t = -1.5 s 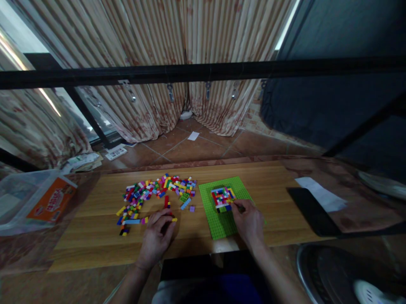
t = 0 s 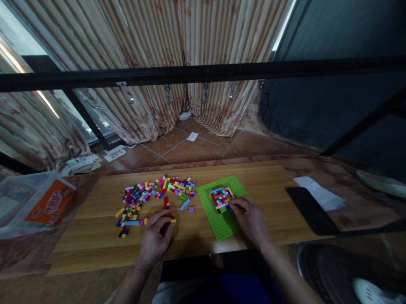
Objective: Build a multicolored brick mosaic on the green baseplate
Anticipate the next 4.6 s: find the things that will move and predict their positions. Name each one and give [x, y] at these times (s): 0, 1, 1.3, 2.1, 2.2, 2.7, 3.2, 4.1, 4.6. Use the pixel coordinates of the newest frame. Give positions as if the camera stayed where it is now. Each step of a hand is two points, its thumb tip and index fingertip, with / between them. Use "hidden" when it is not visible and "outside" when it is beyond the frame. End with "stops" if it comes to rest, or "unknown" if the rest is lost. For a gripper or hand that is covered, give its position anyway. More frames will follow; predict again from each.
small yellow brick: [174, 220] [173, 221] [173, 221] [174, 221] [175, 222] [222, 221] [234, 203] [228, 197] [227, 198]
left hand: [173, 224]/[172, 223] [173, 224]/[173, 223] [173, 224]/[173, 223] [172, 224]/[173, 222] [173, 224]/[174, 221] [219, 224]/[222, 221] [222, 221]/[222, 206] [223, 218]/[228, 200] [217, 219]/[228, 202]
right hand: [231, 204]/[229, 204] [232, 203]/[229, 203] [231, 199]/[230, 201] [229, 196]/[232, 194] [233, 194]/[235, 193] [230, 223]/[223, 216] [237, 204]/[233, 203] [230, 197]/[229, 198] [230, 201]/[229, 198]

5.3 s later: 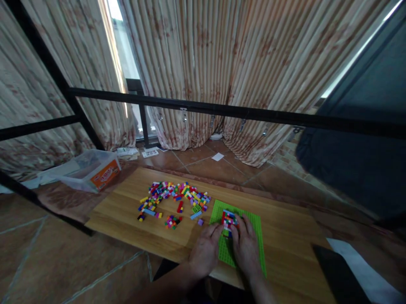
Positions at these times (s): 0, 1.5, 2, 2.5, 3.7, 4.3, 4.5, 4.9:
left hand: [215, 243]/[227, 227] [176, 225]/[181, 220] [176, 223]/[180, 219] [178, 221]/[180, 218] [178, 222]/[180, 217] [175, 225]/[179, 211] stops
right hand: [234, 227]/[235, 216] [183, 221]/[177, 225] [219, 241]/[214, 237] [233, 228]/[229, 226] [235, 225]/[241, 217] [235, 227]/[238, 219] [206, 229]/[201, 224] [180, 225]/[178, 223]

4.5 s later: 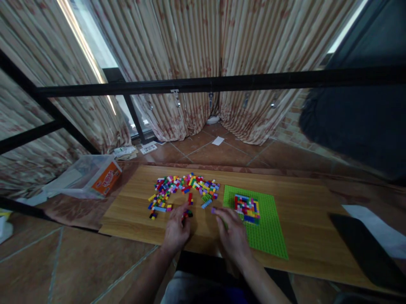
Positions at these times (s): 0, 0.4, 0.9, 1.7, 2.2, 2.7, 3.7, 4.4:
small black brick: [190, 215] [190, 214] [200, 219] [245, 210] [244, 209] hidden hidden hidden
right hand: [220, 217]/[213, 213] [193, 217]/[190, 215] [203, 221]/[200, 221] [250, 214]/[246, 210] [248, 212]/[244, 209] [246, 208]/[252, 199] [236, 214]/[233, 207] [193, 213]/[189, 214]

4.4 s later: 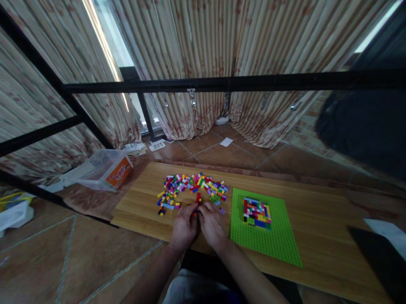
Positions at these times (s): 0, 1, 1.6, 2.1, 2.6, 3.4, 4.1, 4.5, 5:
left hand: [192, 217]/[199, 206] [193, 216]/[199, 205] [193, 215]/[199, 205] [194, 215]/[199, 205] [194, 215]/[199, 205] [193, 217]/[198, 204] [200, 217]/[201, 209] [199, 216]/[202, 214] [200, 218]/[201, 218]
right hand: [201, 213]/[196, 214] [256, 219]/[251, 215] [252, 216]/[245, 215] [252, 215]/[247, 215] [251, 218]/[244, 216] [205, 206]/[201, 201] [201, 214]/[200, 210] [203, 213]/[198, 213] [207, 214]/[202, 218]

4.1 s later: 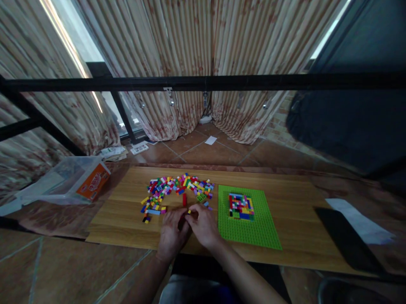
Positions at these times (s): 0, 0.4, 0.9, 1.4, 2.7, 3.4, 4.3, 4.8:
small purple brick: hidden [187, 214] [189, 217] [186, 216] [197, 223] [237, 235] [253, 211] [252, 211]
left hand: [187, 219]/[188, 211] [187, 219]/[189, 216] [188, 221]/[189, 220] [186, 220]/[188, 217] [195, 228]/[199, 221] [235, 242]/[237, 235] [185, 222]/[180, 209] [186, 221]/[184, 210]
right hand: [189, 216]/[187, 213] [190, 215]/[185, 216] [194, 216]/[190, 220] [235, 211]/[229, 213] [238, 226]/[230, 218] [246, 239]/[237, 235] [256, 213]/[254, 213] [254, 213]/[254, 208]

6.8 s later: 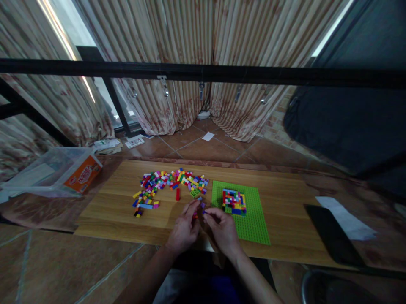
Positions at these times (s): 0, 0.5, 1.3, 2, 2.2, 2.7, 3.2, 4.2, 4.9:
small red brick: hidden hidden hidden hidden [196, 216] [195, 218] [194, 217] [240, 209] [240, 209]
right hand: [204, 215]/[202, 214] [232, 217]/[230, 216] [245, 210]/[240, 209] [245, 214]/[239, 211] [245, 214]/[239, 210] [238, 225]/[232, 220] [198, 218]/[193, 216] [242, 210]/[239, 210] [241, 210]/[241, 209]

